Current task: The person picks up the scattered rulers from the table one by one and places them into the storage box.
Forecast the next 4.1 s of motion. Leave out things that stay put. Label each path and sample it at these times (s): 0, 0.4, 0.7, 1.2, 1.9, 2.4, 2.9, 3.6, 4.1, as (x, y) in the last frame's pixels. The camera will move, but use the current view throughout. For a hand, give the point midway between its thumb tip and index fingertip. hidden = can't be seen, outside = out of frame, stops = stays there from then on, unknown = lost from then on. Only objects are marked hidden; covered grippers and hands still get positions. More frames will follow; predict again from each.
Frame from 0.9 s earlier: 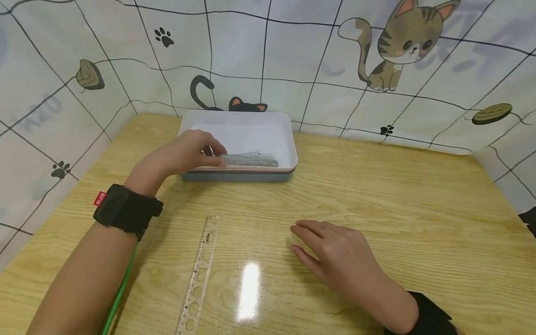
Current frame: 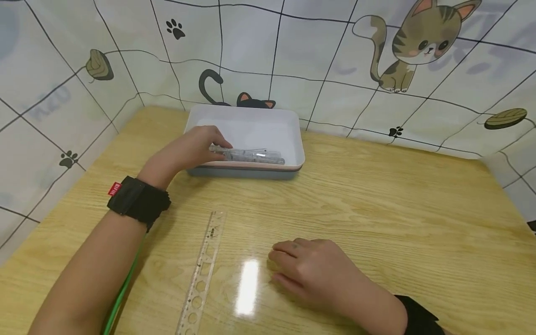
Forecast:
clear plastic ruler with round holes: (202, 274) (202, 274) (202, 274) (218, 277) (261, 276) (271, 269) (283, 228) (277, 194) (244, 154)
left hand: (230, 154) (230, 154) (231, 154) (230, 157) (246, 155) (276, 223) (286, 235) (264, 196) (235, 152)
right hand: (276, 268) (247, 282) (215, 271) (225, 265) (282, 266) (290, 268) (297, 235) (298, 204) (300, 203)

